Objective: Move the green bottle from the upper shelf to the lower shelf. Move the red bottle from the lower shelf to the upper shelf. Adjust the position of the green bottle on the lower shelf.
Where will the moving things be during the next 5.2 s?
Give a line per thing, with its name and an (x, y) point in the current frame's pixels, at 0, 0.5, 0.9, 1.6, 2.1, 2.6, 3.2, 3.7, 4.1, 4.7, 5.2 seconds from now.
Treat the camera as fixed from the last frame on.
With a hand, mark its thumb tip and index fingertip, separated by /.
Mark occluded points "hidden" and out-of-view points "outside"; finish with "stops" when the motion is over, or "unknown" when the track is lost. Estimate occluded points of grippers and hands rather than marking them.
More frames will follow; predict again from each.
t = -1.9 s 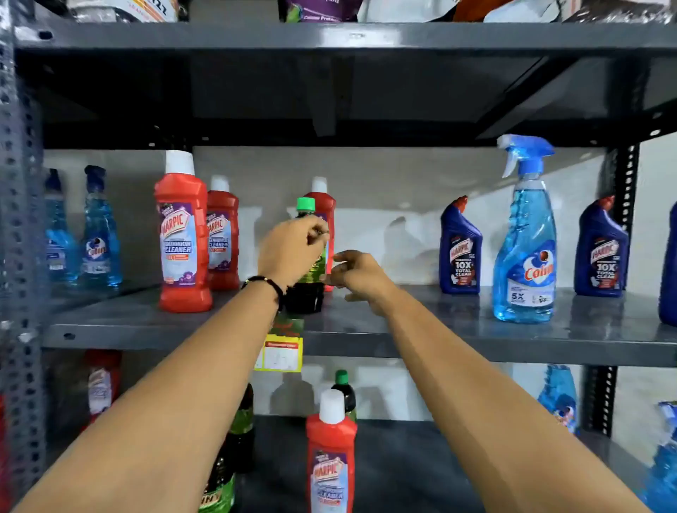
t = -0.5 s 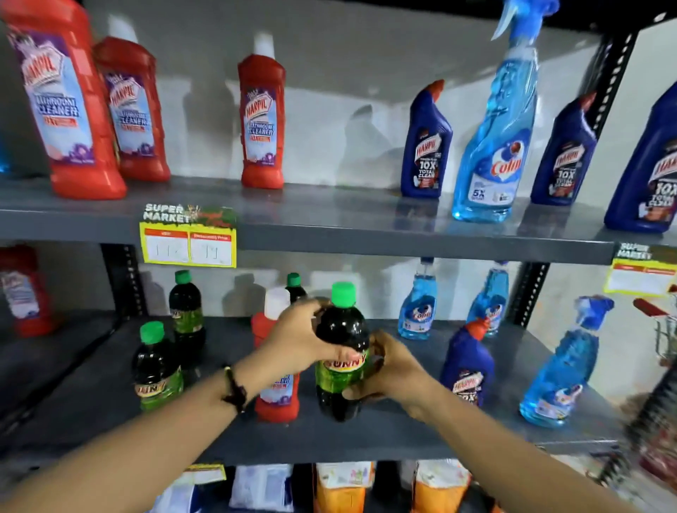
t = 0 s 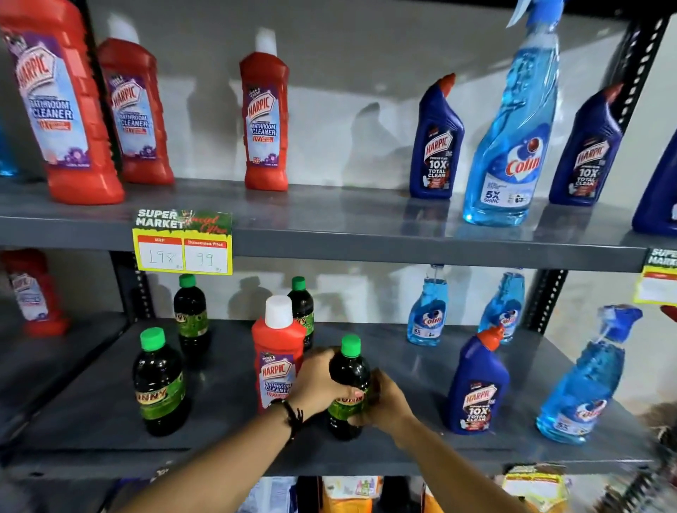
red Harpic bottle with white cap: (278, 360) (278, 360) (279, 367) (277, 364) (250, 261) (236, 50) (242, 110) (243, 107) (243, 99) stops
left hand: (363, 395)/(349, 358) (334, 396)/(334, 369) (279, 352)/(250, 317) (285, 352)/(271, 308) (230, 233)/(214, 142) outside (239, 37)/(226, 12) (240, 40)/(223, 10) (257, 30)/outside (355, 389)/(341, 343) (361, 388)/(346, 348)
right hand: (349, 427)/(360, 391) (367, 411)/(368, 389) (279, 441)/(299, 393) (280, 421)/(283, 380) (277, 359)/(272, 312) (249, 136)/(249, 102) (253, 165)/(256, 142) (248, 163)/(260, 151) (287, 165)/(287, 154) (380, 417)/(376, 398) (337, 418)/(353, 381)

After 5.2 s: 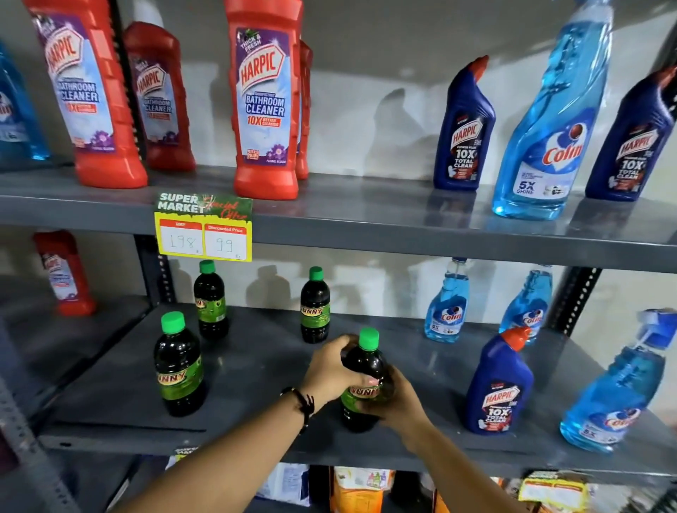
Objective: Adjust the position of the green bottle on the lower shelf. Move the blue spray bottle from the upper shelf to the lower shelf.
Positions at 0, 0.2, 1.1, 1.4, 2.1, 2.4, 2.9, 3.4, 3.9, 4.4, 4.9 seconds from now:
dark Sunny bottle with green cap and label: (363, 382) (331, 379) (291, 379) (293, 378) (303, 376) stops
light blue Colin spray bottle: (556, 111) (556, 111) (556, 111) (556, 111) (556, 111) (556, 111) (565, 103) (573, 180) (447, 391) (425, 378) (427, 374)
left hand: (377, 382)/(363, 341) (347, 379)/(339, 337) (307, 381)/(297, 338) (309, 381)/(295, 336) (532, 242)/(550, 219) (606, 34)/(576, 20) (621, 63)/(605, 55) (660, 150)/(604, 124) (484, 406)/(459, 366) (441, 381)/(430, 355) (443, 379)/(428, 348)
right hand: (352, 411)/(368, 374) (323, 404)/(343, 368) (288, 407)/(308, 369) (294, 409)/(311, 372) (598, 252)/(557, 226) (623, 145)/(646, 107) (559, 185)/(578, 137) (586, 314)/(564, 232) (445, 434)/(429, 409) (441, 426)/(427, 394) (433, 426)/(428, 391)

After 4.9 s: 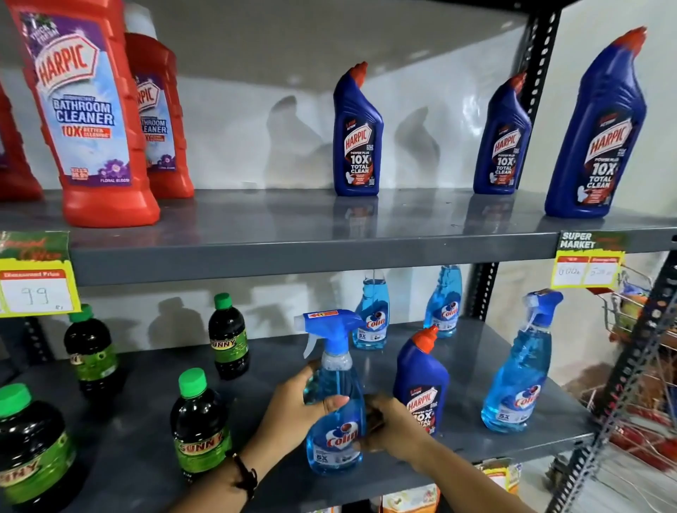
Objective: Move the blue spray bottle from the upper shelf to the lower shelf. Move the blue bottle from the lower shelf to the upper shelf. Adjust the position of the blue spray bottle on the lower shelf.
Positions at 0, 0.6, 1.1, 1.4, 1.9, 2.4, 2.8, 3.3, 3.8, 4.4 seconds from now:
light blue Colin spray bottle: (335, 400) (359, 395) (359, 395) (359, 395) (359, 395) (359, 395) (359, 395) (359, 395) (359, 395) (346, 400)
dark blue Harpic bottle with red cap: (420, 384) (422, 388) (404, 384) (425, 383) (515, 136) (405, 135) (409, 135) (411, 135) (420, 127) (420, 127)
left hand: (354, 401)/(339, 367) (452, 409)/(431, 363) (426, 386)/(400, 334) (447, 385)/(448, 323) (558, 67)/outside (419, 82)/(404, 7) (415, 88)/(396, 19) (413, 88)/(393, 18) (522, 253)/(500, 249) (386, 395)/(358, 369)
right hand: (356, 451)/(349, 412) (455, 456)/(455, 441) (436, 436)/(431, 389) (451, 411)/(442, 412) (573, 234)/(559, 168) (429, 186)/(425, 158) (430, 188)/(423, 159) (427, 186)/(423, 159) (481, 244)/(482, 229) (344, 430)/(337, 394)

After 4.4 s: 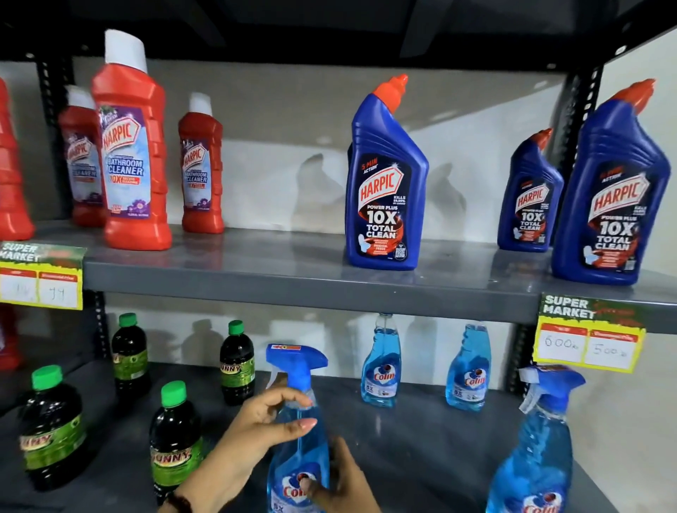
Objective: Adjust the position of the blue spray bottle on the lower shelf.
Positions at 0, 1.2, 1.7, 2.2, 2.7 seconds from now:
light blue Colin spray bottle: (297, 444) (402, 448) (404, 450) (403, 454) (399, 456)
left hand: (316, 443)/(311, 412) (420, 423)/(433, 392) (423, 424)/(440, 395) (421, 431)/(439, 403) (420, 432)/(439, 404)
right hand: (297, 479)/(305, 439) (406, 479)/(406, 444) (408, 483)/(409, 450) (409, 488)/(409, 454) (411, 496)/(409, 458)

